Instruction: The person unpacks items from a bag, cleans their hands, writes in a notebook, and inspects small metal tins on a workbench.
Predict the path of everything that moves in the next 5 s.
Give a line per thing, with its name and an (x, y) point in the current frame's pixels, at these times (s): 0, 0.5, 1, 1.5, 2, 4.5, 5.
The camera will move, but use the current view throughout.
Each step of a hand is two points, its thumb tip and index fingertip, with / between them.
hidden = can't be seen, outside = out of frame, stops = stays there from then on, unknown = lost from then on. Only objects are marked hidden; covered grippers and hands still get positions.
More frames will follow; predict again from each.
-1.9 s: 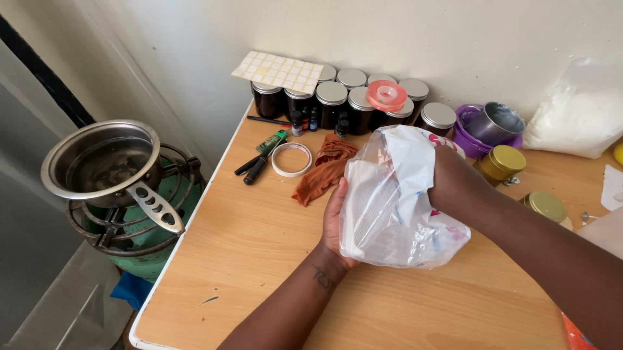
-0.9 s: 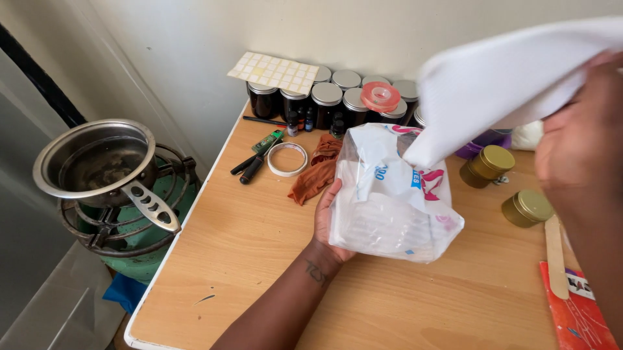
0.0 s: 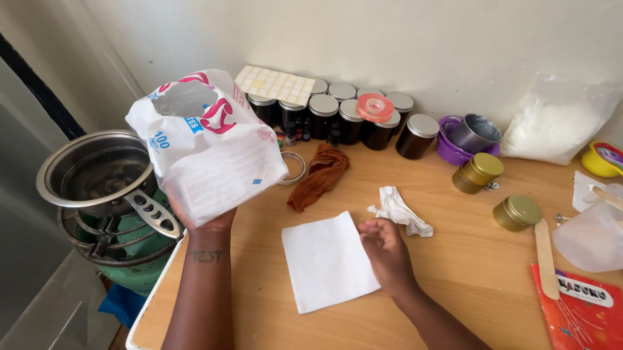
plastic napkin packet: (206, 146) (219, 144) (229, 144) (300, 165) (341, 179) hidden hidden
flat white napkin: (329, 261) (290, 252) (257, 242) (234, 235) stops
left hand: (188, 165)/(218, 142) (192, 161)/(223, 141) (195, 161)/(226, 143) (242, 167)/(277, 154) (280, 170)/(320, 169) (303, 186)/(346, 185) (303, 187)/(345, 186)
right hand: (364, 238)/(366, 226) (283, 278)/(283, 234) (249, 228)/(249, 203) (375, 169)/(379, 154) (418, 179)/(382, 184) unknown

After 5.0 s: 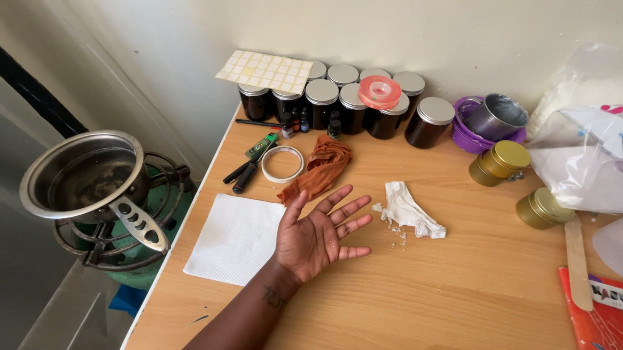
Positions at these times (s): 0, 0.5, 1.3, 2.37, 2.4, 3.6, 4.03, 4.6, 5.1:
crumpled white tissue: (410, 210) (410, 210) (410, 210) (410, 210) (410, 210) (410, 210) (410, 210) (410, 210) (394, 203)
small gold tin: (544, 208) (544, 208) (537, 210) (511, 209) stops
flat wooden stick: (578, 262) (578, 262) (578, 262) hidden hidden (572, 244) hidden hidden hidden
left hand: (303, 191)/(351, 187) (303, 193)/(350, 190) (300, 187)/(344, 182) (301, 187)/(345, 182) (300, 187)/(344, 182) (295, 185)/(340, 180) (292, 189)/(339, 181) (294, 189)/(339, 181) (296, 190)/(321, 178)

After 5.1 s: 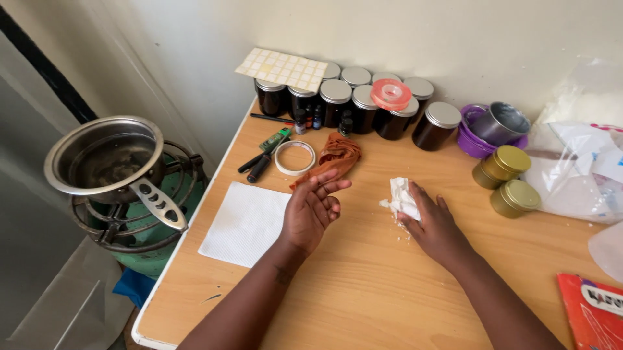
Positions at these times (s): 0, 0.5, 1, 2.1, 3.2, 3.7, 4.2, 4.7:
crumpled white tissue: (403, 199) (430, 162) (379, 201) (372, 197) (417, 225) (423, 226) (429, 211) (416, 227)
white wax crumbs: (401, 227) (401, 227) (402, 226) (427, 257) stops
left hand: (313, 180)/(336, 171) (316, 180)/(340, 171) (318, 179)/(342, 172) (256, 158)/(280, 143) (416, 229)/(404, 231) (408, 231)/(404, 230) (380, 204)/(388, 214) (397, 209)/(397, 204)
right hand: (401, 215)/(410, 185) (436, 172)/(424, 158) (396, 203)/(375, 204) (379, 198)/(362, 196) (425, 222)/(425, 214) (441, 219)/(442, 212) (467, 209)/(467, 207) (456, 249)/(453, 240)

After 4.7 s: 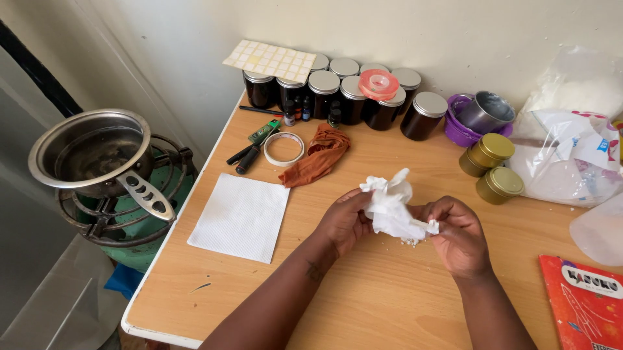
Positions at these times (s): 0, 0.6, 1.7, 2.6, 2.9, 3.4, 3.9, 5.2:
crumpled white tissue: (394, 207) (396, 223) (408, 212) (389, 214) (409, 223) (415, 193) (405, 214) (414, 194)
left hand: (378, 192)/(380, 189) (382, 199)/(387, 191) (391, 214)/(396, 204) (398, 222)/(400, 204) (393, 224)/(399, 205) (381, 214)/(387, 201) (383, 196)/(395, 196) (381, 208)/(389, 185)
right hand: (433, 228)/(431, 219) (411, 206)/(412, 206) (446, 204)/(439, 176) (409, 221)/(425, 185) (450, 200)/(443, 194) (486, 187)/(479, 185) (454, 203)/(460, 175) (461, 207)/(463, 190)

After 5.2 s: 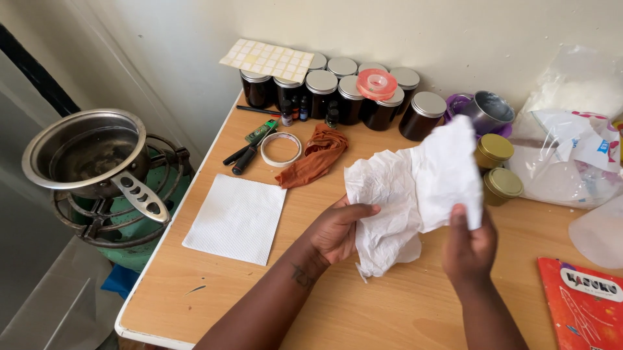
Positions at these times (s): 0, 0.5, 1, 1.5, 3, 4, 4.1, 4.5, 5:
crumpled white tissue: (411, 194) (371, 204) (371, 209) (384, 211) (397, 219) (430, 166) (410, 157) (390, 236) (410, 253)
left hand: (378, 209)/(386, 186) (368, 200)/(377, 183) (355, 197)/(357, 168) (389, 232)/(393, 198) (399, 226)/(394, 211) (342, 186)/(349, 185) (340, 186)/(347, 183) (336, 186)/(345, 184) (338, 188)/(349, 187)
right hand: (459, 209)/(461, 191) (436, 239)/(403, 225) (418, 232)/(409, 232) (473, 206)/(420, 175) (435, 198)/(461, 176) (413, 173)/(412, 169) (402, 167)/(397, 169) (409, 226)/(398, 228) (414, 270)/(400, 251)

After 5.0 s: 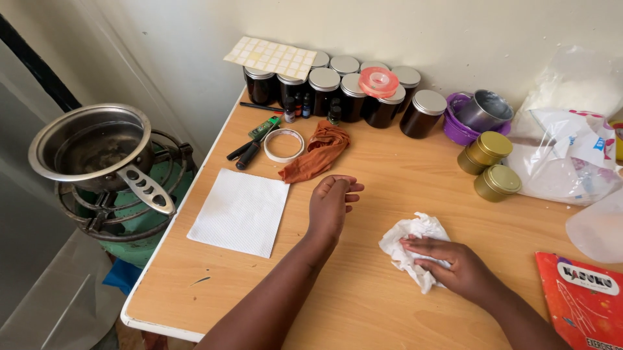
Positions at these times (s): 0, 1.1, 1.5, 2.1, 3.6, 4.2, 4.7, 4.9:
crumpled white tissue: (415, 248) (459, 211) (400, 231) (441, 251) (440, 235) (468, 268) (465, 249) (500, 272)
left hand: (345, 183)/(356, 182) (348, 187)/(355, 185) (348, 188)/(356, 187) (350, 188)/(359, 188) (366, 196)/(374, 201) stops
right hand: (419, 264)/(405, 246) (456, 210)/(453, 192) (416, 243)/(388, 237) (446, 270)/(431, 264) (459, 249)/(429, 233) (469, 289)/(452, 271) (476, 260)/(461, 251) (489, 266)/(490, 255)

